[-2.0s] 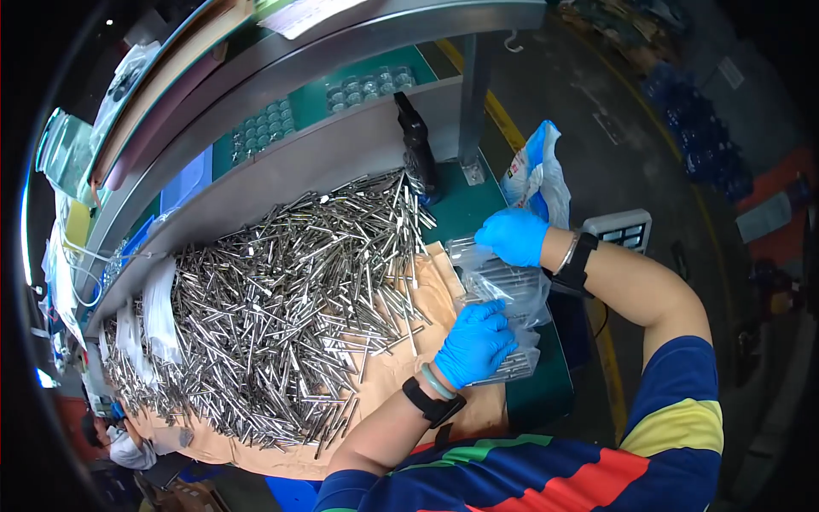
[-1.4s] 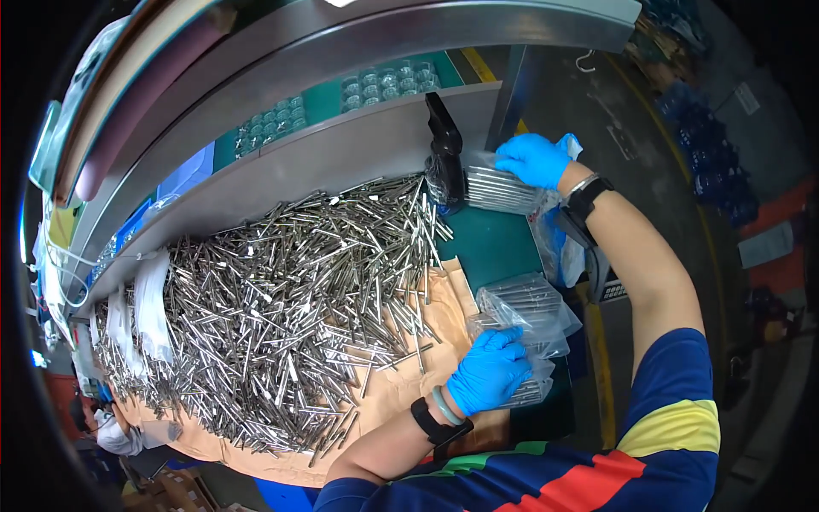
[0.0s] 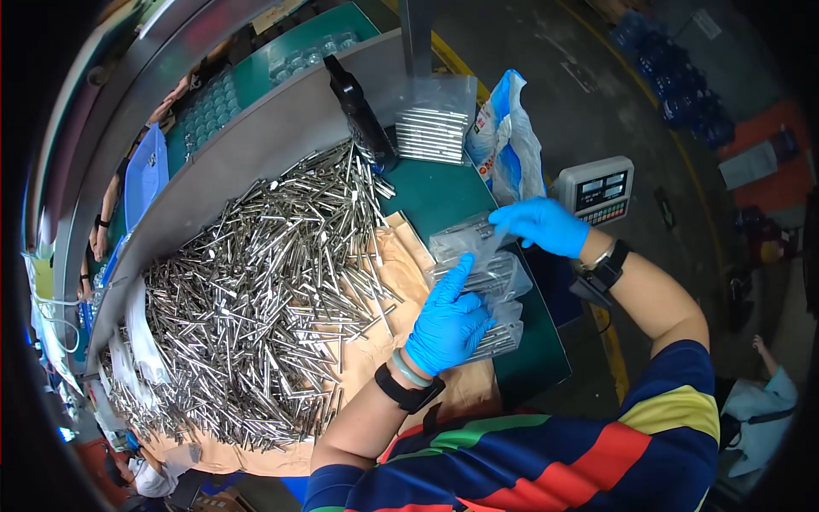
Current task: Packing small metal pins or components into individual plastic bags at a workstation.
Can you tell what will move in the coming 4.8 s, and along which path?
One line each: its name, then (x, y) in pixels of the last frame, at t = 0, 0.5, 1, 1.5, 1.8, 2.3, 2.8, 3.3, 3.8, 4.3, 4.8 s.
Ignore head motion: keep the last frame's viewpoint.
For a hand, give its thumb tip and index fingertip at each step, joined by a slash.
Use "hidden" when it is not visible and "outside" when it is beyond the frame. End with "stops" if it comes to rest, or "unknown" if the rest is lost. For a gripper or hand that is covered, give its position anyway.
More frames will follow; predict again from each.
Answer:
clear plastic bag of metal pins: (433, 128) (433, 128) (433, 128) (433, 128) (431, 120) (424, 154) (424, 143) (421, 139) (440, 178) (452, 190) (442, 197)
clear plastic bag of metal pins: (466, 243) (434, 173) (435, 159) (434, 161) (434, 162) (432, 177) (433, 170) (434, 168) (444, 202) (452, 215) (445, 223)
right hand: (509, 231)/(497, 225) (463, 125)/(456, 130) (463, 117)/(460, 116) (453, 125)/(459, 114) (448, 99)/(464, 79) (441, 151)/(441, 148) (436, 128)/(438, 129) (442, 120)/(443, 120) (470, 177)/(471, 181) (476, 201)/(480, 196) (452, 214)/(458, 184)

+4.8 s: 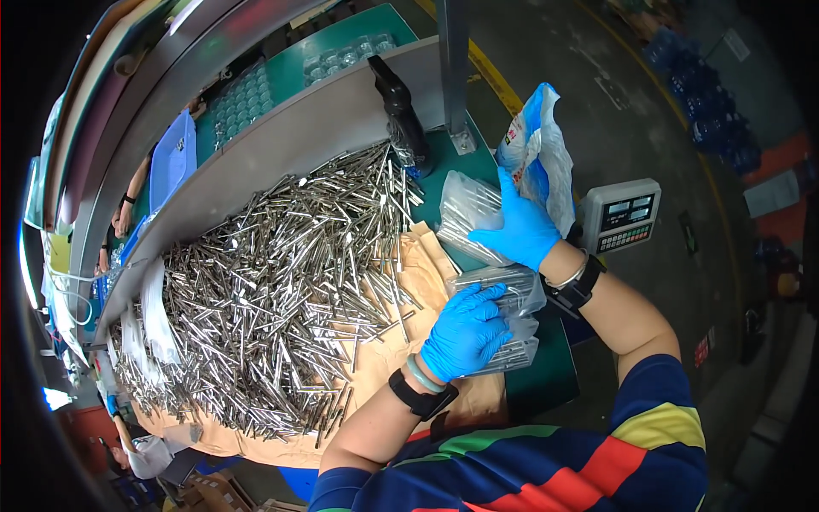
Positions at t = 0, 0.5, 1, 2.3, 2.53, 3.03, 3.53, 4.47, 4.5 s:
clear plastic bag of metal pins: (471, 207) (486, 210) stops
clear plastic bag of metal pins: (471, 233) (487, 240) (498, 238) stops
black spray bottle: (403, 122) (403, 122) (403, 122) (434, 119) (450, 123) (449, 113) stops
left hand: (509, 337)/(505, 329) (510, 336)/(509, 327) (509, 338)/(509, 327) (513, 337)/(512, 333) (513, 337)/(512, 332) (514, 337)/(513, 332) (518, 335)/(525, 327) stops
right hand: (479, 225)/(487, 196) (500, 237)/(484, 224) (510, 205)/(494, 191) (446, 155)/(448, 128) (462, 151)/(469, 128) (407, 171)/(411, 167) (417, 143)/(420, 143) (409, 137)/(413, 136) (408, 136)/(411, 134)

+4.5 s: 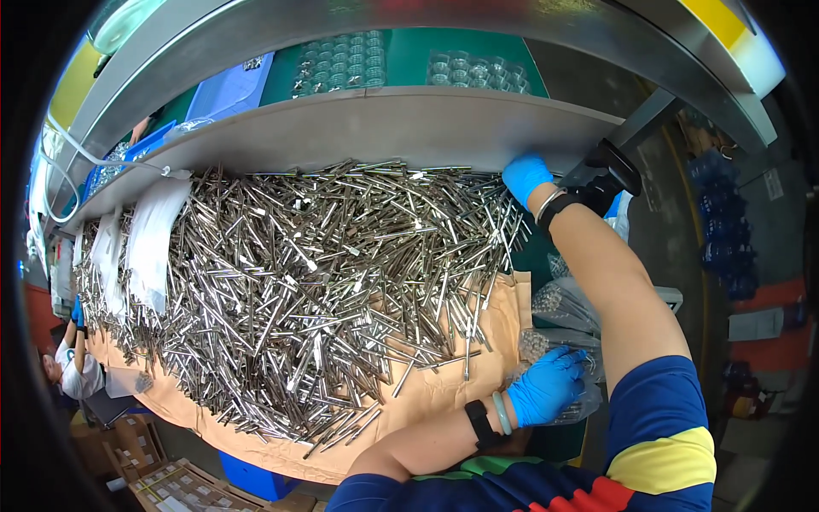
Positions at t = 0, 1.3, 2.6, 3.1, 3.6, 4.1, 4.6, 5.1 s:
black spray bottle: (599, 187) (588, 199) (596, 182) (596, 182) (596, 182) (596, 182) (571, 176) (554, 157)
right hand: (515, 176)/(516, 176) (584, 238)/(598, 203) (527, 209)/(525, 201) (517, 198)/(518, 196) (520, 198)/(518, 197) (522, 231)/(531, 216) (557, 203)/(570, 177) (557, 192)/(570, 189)

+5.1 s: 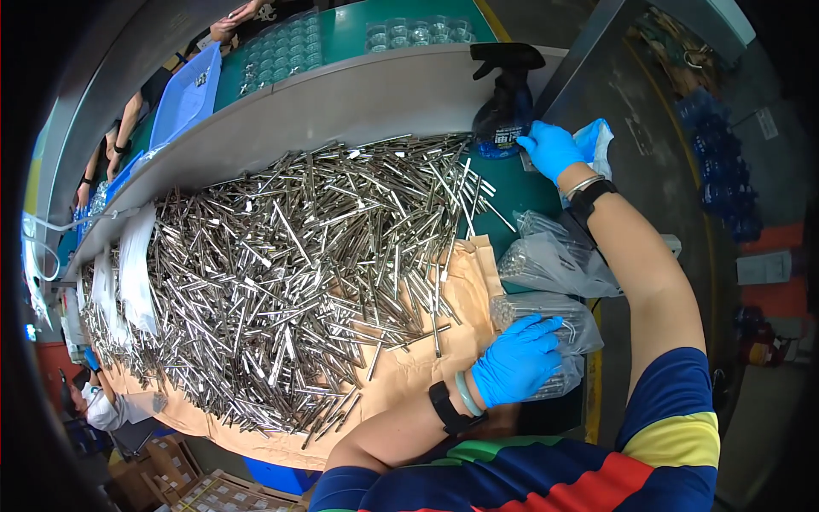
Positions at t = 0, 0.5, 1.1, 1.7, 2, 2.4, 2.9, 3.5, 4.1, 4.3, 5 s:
clear plastic bag of metal pins: (553, 237) (553, 237) (553, 237) (556, 237) (560, 239) (545, 236) (543, 178) (535, 158) (542, 151) stops
clear plastic bag of metal pins: (545, 262) (545, 262) (545, 262) (545, 262) (545, 262) (545, 262) (545, 262) (545, 262) (543, 255) (558, 243) (541, 187)
right hand: (516, 143)/(532, 139) (495, 170)/(470, 147) (581, 246)/(566, 215) (602, 270)/(592, 249) (588, 248)/(580, 229) (560, 239)/(561, 234) (562, 162)/(561, 160) (547, 137)/(547, 125) (573, 253)/(564, 241) (588, 232)/(576, 230) (571, 173)/(565, 162)

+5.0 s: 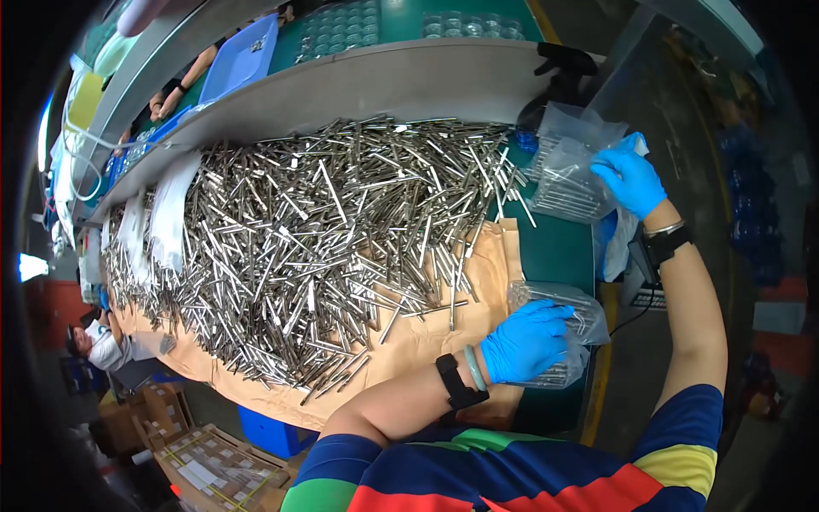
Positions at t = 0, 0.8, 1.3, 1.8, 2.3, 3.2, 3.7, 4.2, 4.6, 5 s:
clear plastic bag of metal pins: (563, 311) (552, 307) (557, 308) (564, 268) (563, 291) (563, 215) (575, 217) stops
clear plastic bag of metal pins: (558, 366) (558, 366) (558, 366) (558, 366) (558, 366) (554, 355) (561, 352) (541, 351) (568, 355) (579, 274)
left hand: (561, 358)/(559, 350) (547, 368)/(564, 358) (572, 347)/(572, 352) (566, 345)/(559, 340) (570, 354)/(565, 350) (543, 361)/(551, 353) (537, 363)/(552, 347) (512, 366)/(518, 353) (551, 353)/(542, 354) (575, 259)/(567, 260)
right hand: (599, 173)/(594, 162) (592, 332)/(585, 317) (579, 336)/(581, 296) (596, 268)/(595, 253) (583, 298)/(585, 295) (585, 212)/(584, 206) (606, 342)/(616, 288) (562, 365)/(565, 354) (606, 342)/(600, 349) (625, 258)/(618, 263)

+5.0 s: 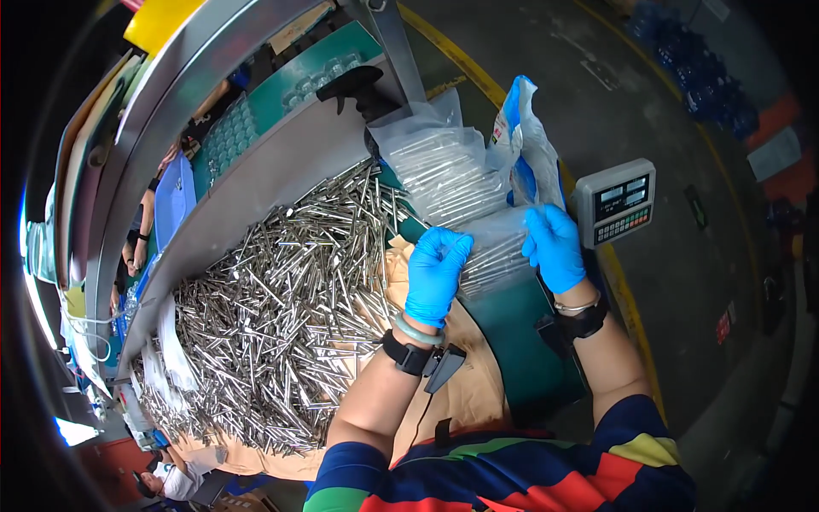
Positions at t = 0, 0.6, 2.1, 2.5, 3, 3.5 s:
clear plastic bag of metal pins: (493, 253) (491, 254) (509, 223) stops
left hand: (470, 244)/(462, 250) (460, 250)/(454, 240) outside/(298, 506) (285, 499)/(287, 489) (298, 462)/(303, 456) (299, 452)/(306, 449)
right hand: (530, 214)/(527, 222) (537, 214)/(526, 210) (458, 498)/(445, 478) (461, 496)/(453, 485) (579, 461)/(575, 456) (512, 499)/(509, 495)

